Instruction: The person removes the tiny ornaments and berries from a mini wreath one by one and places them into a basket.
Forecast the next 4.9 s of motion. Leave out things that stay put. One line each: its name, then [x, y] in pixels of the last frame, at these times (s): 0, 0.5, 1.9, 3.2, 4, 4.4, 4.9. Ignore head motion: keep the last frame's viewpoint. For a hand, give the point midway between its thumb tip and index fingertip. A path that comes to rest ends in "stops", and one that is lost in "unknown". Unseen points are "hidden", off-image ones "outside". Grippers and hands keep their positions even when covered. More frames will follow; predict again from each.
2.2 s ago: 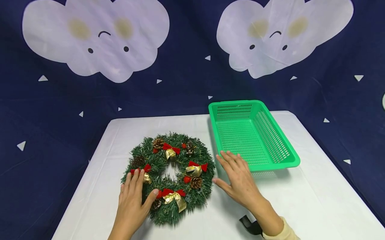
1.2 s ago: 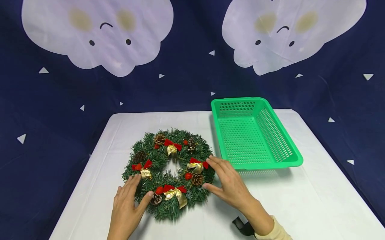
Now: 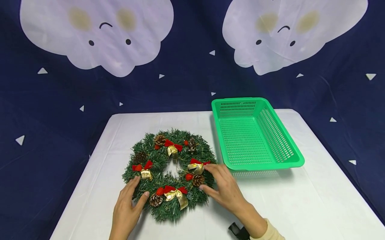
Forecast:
small brown pine cone: [198, 180] [198, 180] [199, 181] [203, 177] [214, 164] [223, 159] [234, 152]
right hand: [202, 177] [199, 180] [195, 180] [198, 177] [210, 163] [219, 158] [231, 152]

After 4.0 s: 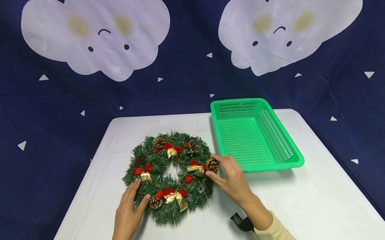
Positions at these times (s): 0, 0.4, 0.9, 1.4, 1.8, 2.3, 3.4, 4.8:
small brown pine cone: [212, 165] [221, 160] [233, 153] [237, 150] [241, 146] [243, 141] [247, 141] [252, 143]
right hand: [208, 165] [218, 159] [230, 153] [235, 149] [239, 145] [241, 140] [243, 140] [249, 143]

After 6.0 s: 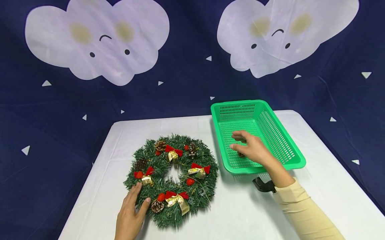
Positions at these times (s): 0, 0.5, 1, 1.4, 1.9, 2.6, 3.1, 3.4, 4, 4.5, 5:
right hand: [231, 140] [223, 141] [214, 142] [208, 142] [199, 144] [192, 146] stops

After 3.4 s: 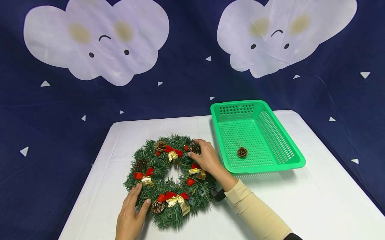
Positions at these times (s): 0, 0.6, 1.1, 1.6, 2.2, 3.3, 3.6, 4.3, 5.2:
small dark pine cone: [195, 148] [195, 149] [194, 150] [194, 149] [194, 147] [197, 144] [204, 140] [218, 139] [230, 139]
right hand: [191, 147] [191, 148] [191, 149] [191, 148] [191, 147] [197, 143] [203, 140] [218, 137] [230, 136]

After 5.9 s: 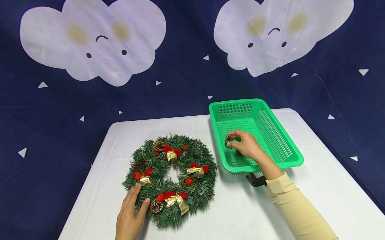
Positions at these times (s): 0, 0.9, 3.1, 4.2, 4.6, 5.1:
small dark pine cone: [230, 141] [232, 146] hidden [232, 159] stops
right hand: [228, 139] [230, 144] [207, 147] [195, 148] [190, 147] [182, 145]

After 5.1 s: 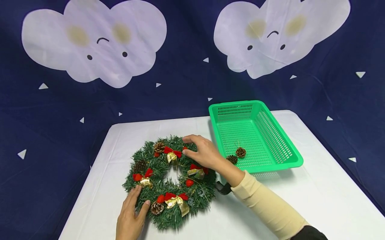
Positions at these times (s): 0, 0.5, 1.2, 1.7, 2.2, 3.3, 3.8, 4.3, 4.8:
right hand: [182, 146] [175, 144] [166, 144] [160, 145] [158, 144] stops

